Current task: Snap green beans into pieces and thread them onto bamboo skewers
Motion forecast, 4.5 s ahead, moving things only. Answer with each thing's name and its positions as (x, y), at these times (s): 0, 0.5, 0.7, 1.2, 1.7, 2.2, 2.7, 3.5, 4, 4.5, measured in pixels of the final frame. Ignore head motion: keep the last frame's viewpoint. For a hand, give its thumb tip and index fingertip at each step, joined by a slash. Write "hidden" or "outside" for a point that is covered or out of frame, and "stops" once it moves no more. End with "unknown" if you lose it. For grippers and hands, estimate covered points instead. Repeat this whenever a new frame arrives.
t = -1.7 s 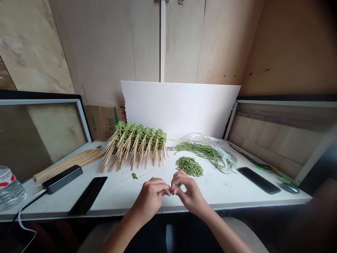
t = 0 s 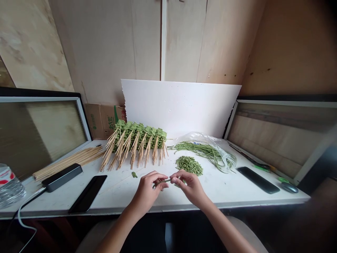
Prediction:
long green bean: (161, 183) (163, 184) (165, 188) (157, 186) (149, 206) (155, 197) (165, 182) (160, 185) (158, 184) (162, 185)
left hand: (169, 183)/(169, 179) (168, 181)/(170, 185) (167, 186)/(171, 193) (168, 178)/(169, 183) (167, 178)/(169, 182) (168, 180)/(168, 176) (168, 181)/(169, 182) (167, 179)/(169, 188) (165, 179)/(169, 177) (169, 185)/(170, 176)
right hand: (173, 179)/(170, 180) (171, 183)/(171, 185) (172, 185)/(172, 190) (179, 173)/(178, 173) (184, 169)/(182, 177) (173, 181)/(170, 178) (171, 182)/(171, 181) (175, 178)/(174, 180) (179, 173)/(180, 179) (171, 182)/(170, 182)

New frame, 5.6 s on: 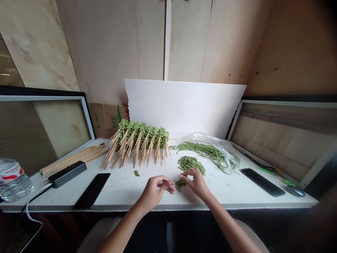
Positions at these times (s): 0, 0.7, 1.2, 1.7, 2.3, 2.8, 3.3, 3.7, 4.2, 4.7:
long green bean: (164, 185) (166, 175) (172, 178) (162, 174) (168, 179) (165, 186) (163, 187) (166, 183) (172, 176) (171, 183)
left hand: (172, 180)/(173, 186) (159, 168)/(160, 168) (173, 183)/(172, 193) (168, 175)/(170, 175) (169, 180)/(170, 179) (172, 185)/(173, 193) (170, 177)/(168, 182) (172, 183)/(169, 179) (170, 178)/(170, 177) (171, 182)/(174, 185)
right hand: (179, 175)/(180, 177) (173, 180)/(171, 178) (176, 176)/(177, 165) (168, 187)/(169, 181) (174, 180)/(171, 179) (172, 185)/(173, 190) (178, 177)/(179, 179) (174, 180)/(171, 177) (178, 175)/(176, 175) (177, 180)/(174, 184)

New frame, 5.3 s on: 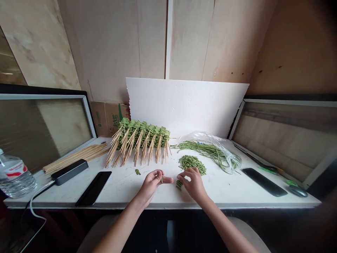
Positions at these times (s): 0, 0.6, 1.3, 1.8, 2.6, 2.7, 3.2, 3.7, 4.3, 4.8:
long green bean: (160, 176) (170, 176) hidden hidden hidden hidden hidden hidden hidden hidden
bamboo skewer with bean pieces: (127, 177) (127, 177) (131, 168) (162, 167) (162, 169) (162, 169) (162, 169) (162, 169) (160, 171) (164, 171)
green bean piece: hidden hidden (182, 167) (186, 164) (186, 164) (186, 165) (187, 165) (186, 166) (186, 166) (191, 165)
left hand: (164, 171)/(164, 176) (164, 176)/(165, 173) (126, 172)/(130, 172) (151, 168)/(153, 171) (152, 168)/(154, 171) (151, 169)/(154, 172) (149, 170)/(155, 172) (144, 173)/(155, 173) (146, 173)/(155, 174) (158, 172)/(161, 175)
right hand: (178, 175)/(178, 176) (172, 178)/(172, 178) (183, 167)/(180, 167) (192, 162)/(187, 163) (192, 163)/(188, 163) (192, 163)/(188, 163) (191, 164)/(188, 164) (190, 165)/(186, 166) (189, 166)/(186, 167) (191, 164)/(189, 164)

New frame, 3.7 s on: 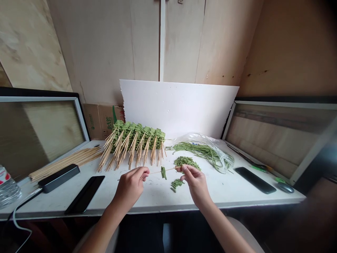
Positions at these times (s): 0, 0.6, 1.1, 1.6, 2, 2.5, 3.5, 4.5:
green bean piece: (180, 167) (180, 168) (184, 167) (184, 169) (174, 173) (165, 166) (166, 168) (169, 170)
left hand: (137, 176)/(148, 176) (140, 176)/(149, 176) (152, 175)/(155, 177) (151, 176)/(158, 177) (149, 179)/(161, 177) (148, 172)/(153, 173) (149, 173)/(154, 174) (151, 174)/(156, 174)
right hand: (183, 167)/(179, 168) (182, 168)/(179, 169) (185, 165)/(182, 166) (185, 165)/(183, 166) (176, 171)/(174, 176) (179, 170)/(176, 169) (182, 167)/(180, 169) (187, 163)/(185, 163)

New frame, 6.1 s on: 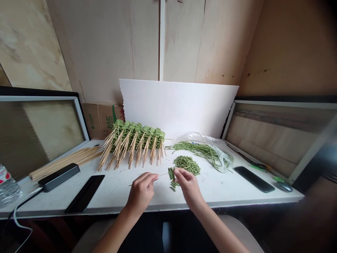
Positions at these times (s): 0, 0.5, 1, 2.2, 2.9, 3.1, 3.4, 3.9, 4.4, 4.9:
green bean piece: (172, 173) (168, 168) (167, 168) (168, 171) (169, 172) (169, 173) (170, 173) (167, 168) (168, 170) (170, 171)
green bean piece: (174, 172) (170, 166) (169, 166) (171, 169) (171, 170) (171, 171) (173, 171) (169, 165) (171, 167) (172, 168)
green bean piece: hidden hidden hidden hidden hidden hidden hidden (182, 181) (184, 168) (183, 165)
right hand: (175, 171)/(173, 172) (179, 171)/(177, 169) (180, 178)/(180, 180) (185, 163)/(183, 164) (184, 165)/(180, 165) (183, 165)/(180, 166) (175, 171)/(174, 171) (181, 181)/(183, 182) (183, 168)/(182, 168) (187, 162)/(183, 163)

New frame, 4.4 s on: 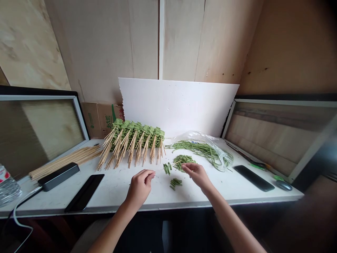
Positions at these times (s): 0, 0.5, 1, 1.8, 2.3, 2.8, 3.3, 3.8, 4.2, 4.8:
green bean piece: (183, 167) (182, 164) (182, 165) (181, 166) (171, 163) (169, 162) (169, 162) (173, 165) stops
green bean piece: hidden hidden hidden hidden hidden (178, 180) (182, 167) (184, 164) (181, 164) (180, 166)
right hand: (182, 167)/(181, 167) (186, 161)/(182, 162) (184, 162)/(180, 162) (184, 164)/(180, 165) (177, 168)/(174, 167) (176, 178)/(177, 181) (182, 166)/(181, 166) (186, 162)/(185, 161) (186, 162)/(183, 162) (184, 163)/(181, 164)

